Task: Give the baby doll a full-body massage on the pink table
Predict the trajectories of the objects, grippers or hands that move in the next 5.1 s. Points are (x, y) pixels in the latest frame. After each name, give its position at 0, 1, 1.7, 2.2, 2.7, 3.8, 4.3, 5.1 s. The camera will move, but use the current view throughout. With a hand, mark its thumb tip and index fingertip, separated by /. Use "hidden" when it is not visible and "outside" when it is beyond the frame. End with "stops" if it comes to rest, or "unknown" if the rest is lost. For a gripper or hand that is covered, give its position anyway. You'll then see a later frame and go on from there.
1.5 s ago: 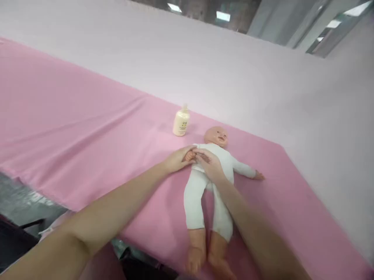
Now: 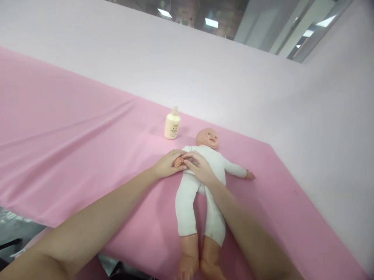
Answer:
left hand: (189, 167)/(190, 157) (188, 167)/(185, 164) (179, 152)/(180, 140) (167, 142)/(171, 147) (163, 140)/(164, 148) (164, 145)/(165, 146) (165, 147)/(167, 144) (196, 174)/(201, 176)
right hand: (186, 161)/(183, 158) (183, 166)/(182, 162) (183, 163)/(181, 165) stops

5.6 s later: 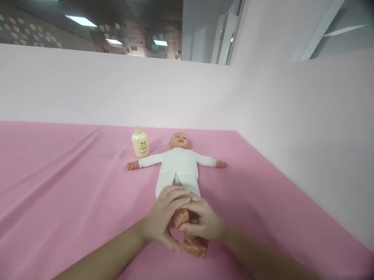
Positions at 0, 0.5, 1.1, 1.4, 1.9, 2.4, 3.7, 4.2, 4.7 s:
left hand: (185, 251)/(192, 200) (189, 225)/(190, 193) (184, 232)/(190, 200) (186, 233)/(183, 212) (185, 232)/(178, 217) (184, 234)/(179, 217) (184, 230)/(178, 217) stops
right hand: (179, 229)/(173, 217) (184, 211)/(175, 214) (183, 218)/(180, 217) (184, 218)/(178, 216) (183, 219)/(181, 218) (183, 219)/(178, 218) (185, 222)/(174, 224) (184, 224)/(172, 226) (183, 225)/(170, 227)

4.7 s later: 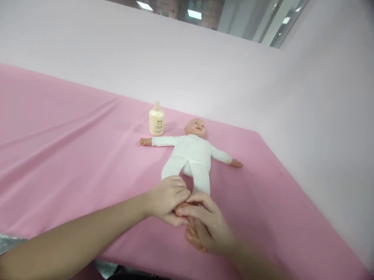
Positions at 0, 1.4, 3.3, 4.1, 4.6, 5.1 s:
left hand: (192, 221)/(184, 206) (188, 252)/(191, 211) (189, 260)/(203, 206) (193, 227)/(185, 205) (185, 248)/(200, 201) (185, 253)/(202, 198)
right hand: (192, 216)/(179, 215) (179, 229)/(177, 227) (183, 211)/(180, 214) (193, 209)/(198, 221) unknown

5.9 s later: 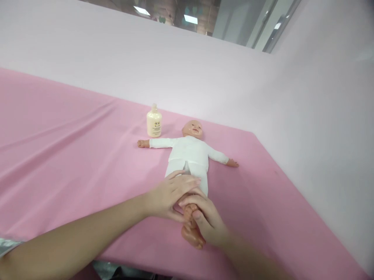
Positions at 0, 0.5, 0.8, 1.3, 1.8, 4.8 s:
left hand: (192, 223)/(201, 183) (185, 225)/(200, 187) (181, 221)/(202, 192) (181, 224)/(190, 204) (180, 230)/(177, 213) (208, 199)/(197, 208)

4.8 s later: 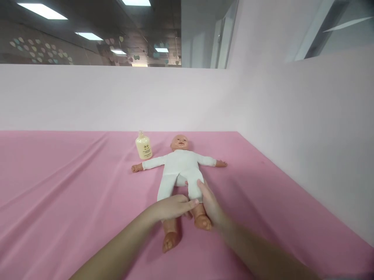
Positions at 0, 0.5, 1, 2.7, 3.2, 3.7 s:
left hand: (199, 204)/(194, 216) (190, 195)/(185, 190) (182, 179)/(183, 175) (194, 202)/(187, 172) (192, 195)/(189, 172) (190, 190)/(188, 172)
right hand: (199, 180)/(192, 183) (191, 189)/(195, 222) unknown

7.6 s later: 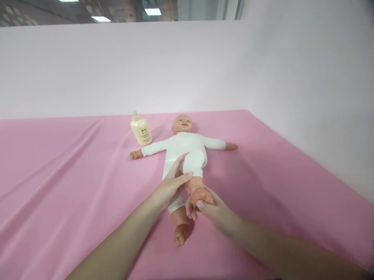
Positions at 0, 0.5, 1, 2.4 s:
right hand: (192, 200)/(192, 204) (184, 202)/(199, 218) unknown

